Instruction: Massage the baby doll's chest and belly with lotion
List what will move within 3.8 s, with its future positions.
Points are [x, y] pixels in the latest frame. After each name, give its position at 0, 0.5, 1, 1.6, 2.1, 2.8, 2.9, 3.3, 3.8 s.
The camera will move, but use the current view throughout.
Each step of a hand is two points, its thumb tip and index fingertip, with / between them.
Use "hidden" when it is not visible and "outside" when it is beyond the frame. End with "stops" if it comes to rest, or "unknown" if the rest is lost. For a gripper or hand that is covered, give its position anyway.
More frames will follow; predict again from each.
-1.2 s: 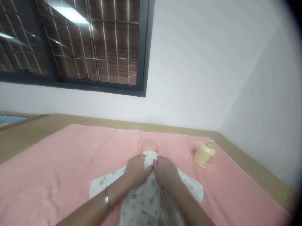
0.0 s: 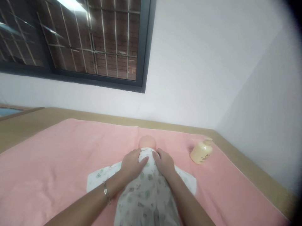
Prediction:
left hand: [147, 156]/[143, 157] [146, 156]/[144, 157] [146, 161]/[145, 159] [147, 164]/[145, 155] [148, 165]/[146, 158] [146, 161]/[145, 157] [146, 160]/[143, 160] [146, 163]/[144, 157] [147, 167]/[144, 159]
right hand: [154, 151]/[157, 158] [154, 154]/[155, 158] [152, 154]/[153, 158] [155, 158]/[153, 159] [154, 156]/[155, 159] [151, 158]/[153, 161] [150, 160]/[152, 162] [153, 155]/[153, 159] [154, 152]/[154, 159]

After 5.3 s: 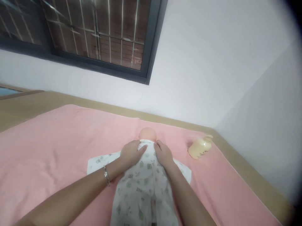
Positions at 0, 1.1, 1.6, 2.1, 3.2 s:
left hand: [146, 144]/[142, 148] [156, 173]/[154, 174] [157, 185]/[155, 189] [159, 202]/[154, 204] [157, 204]/[154, 204]
right hand: [156, 143]/[156, 148] [161, 140]/[156, 140] [145, 152]/[138, 149] [141, 157]/[136, 149] [144, 153]/[138, 148]

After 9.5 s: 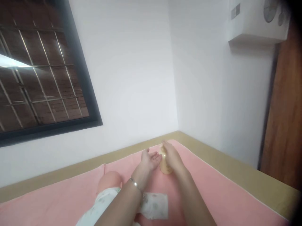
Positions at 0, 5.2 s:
baby doll in white patterned onesie: [106, 210] outside
right hand: [165, 150]/[160, 143] [92, 207]/[88, 209]

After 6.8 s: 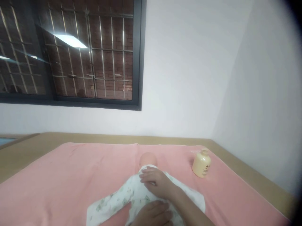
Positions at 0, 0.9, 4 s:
left hand: [169, 225]/[170, 221] outside [167, 221]/[173, 218]

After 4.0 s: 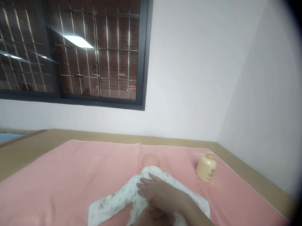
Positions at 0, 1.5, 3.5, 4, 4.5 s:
baby doll in white patterned onesie: [152, 199] [156, 204] stops
left hand: [169, 225]/[175, 222] [152, 176]/[145, 177] [151, 181]/[145, 180] [152, 184]/[147, 183] [152, 179]/[148, 181]
right hand: [147, 201]/[137, 196] [159, 168]/[159, 173] [159, 170]/[160, 181] [158, 172]/[160, 179] [159, 173]/[161, 179]

